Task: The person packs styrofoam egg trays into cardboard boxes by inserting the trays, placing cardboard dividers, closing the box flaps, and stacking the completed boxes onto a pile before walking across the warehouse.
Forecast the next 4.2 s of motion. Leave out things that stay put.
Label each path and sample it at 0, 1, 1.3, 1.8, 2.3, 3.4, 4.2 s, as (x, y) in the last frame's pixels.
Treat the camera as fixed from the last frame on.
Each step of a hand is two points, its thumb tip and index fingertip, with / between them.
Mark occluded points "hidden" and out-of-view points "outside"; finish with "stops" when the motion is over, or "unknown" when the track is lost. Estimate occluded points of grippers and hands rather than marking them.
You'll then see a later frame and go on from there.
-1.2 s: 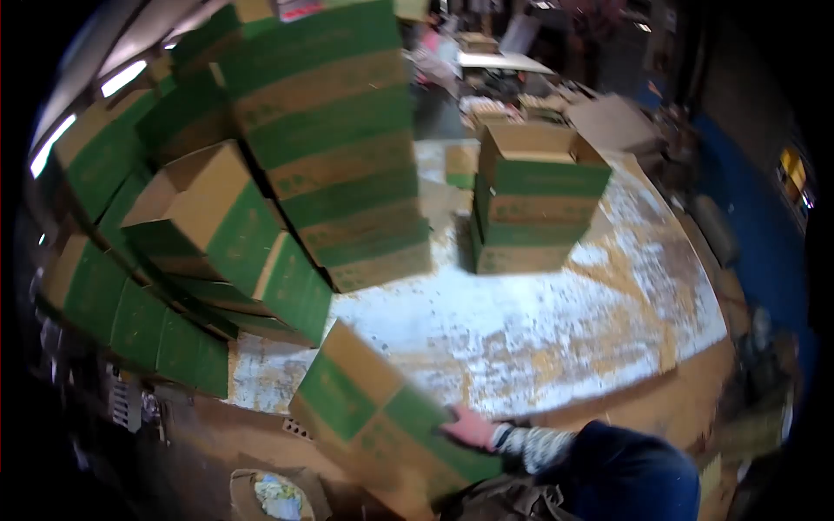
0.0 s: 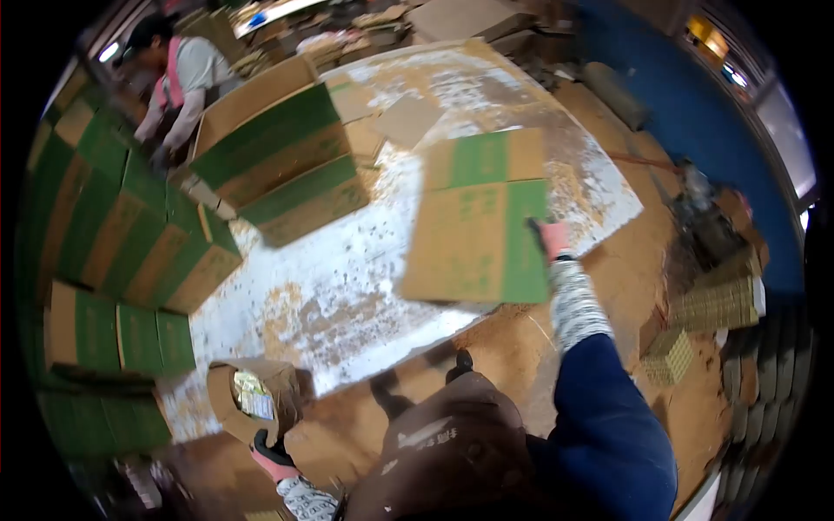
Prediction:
bundle of flattened green and brown cartons: (477, 219) (232, 419) (327, 368) (486, 322) (626, 207) (550, 109) (568, 90)
small brown cardboard container of labels: (254, 399) (208, 510) (237, 507) (231, 395) (353, 327) (438, 276) (425, 278)
left hand: (261, 435)/(260, 428) outside outside (235, 425)/(237, 419) (369, 369)/(362, 368) (425, 304)/(417, 302) (422, 306)/(410, 307)
right hand: (530, 223)/(542, 224) (262, 409)/(270, 396) (415, 353)/(411, 341) (543, 320)/(549, 306) (663, 215)/(668, 214) (586, 101)/(589, 102) (574, 136)/(571, 119)

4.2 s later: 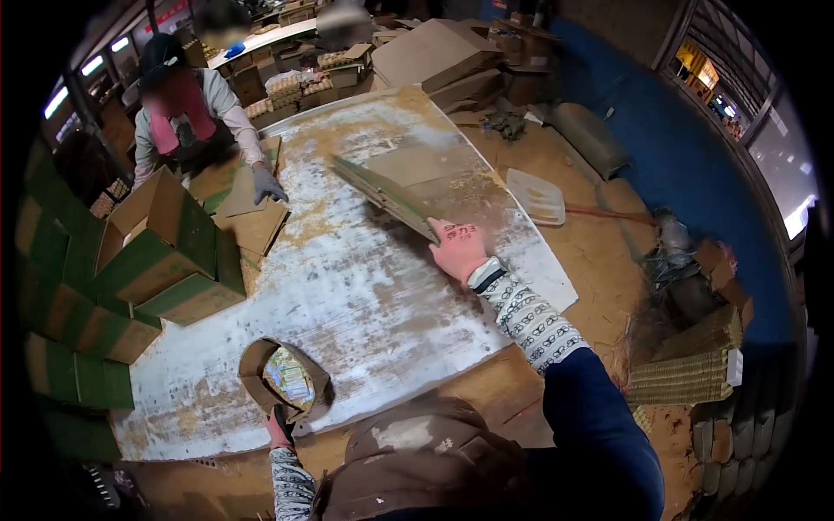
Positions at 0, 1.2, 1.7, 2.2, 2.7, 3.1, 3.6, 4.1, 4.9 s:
bundle of flattened green and brown cartons: (388, 199) (410, 321) (307, 412) (237, 508) outside outside outside stops
small brown cardboard container of labels: (285, 379) (291, 412) outside outside outside outside outside outside hidden
left hand: (276, 408)/(272, 403) (298, 443)/(299, 440) outside outside outside outside outside outside outside
right hand: (431, 246)/(432, 221) (489, 326)/(481, 289) (379, 383)/(348, 355) (285, 502)/(255, 491) outside outside (198, 477)/(201, 468) (181, 483)/(183, 475) (147, 506)/(150, 502)

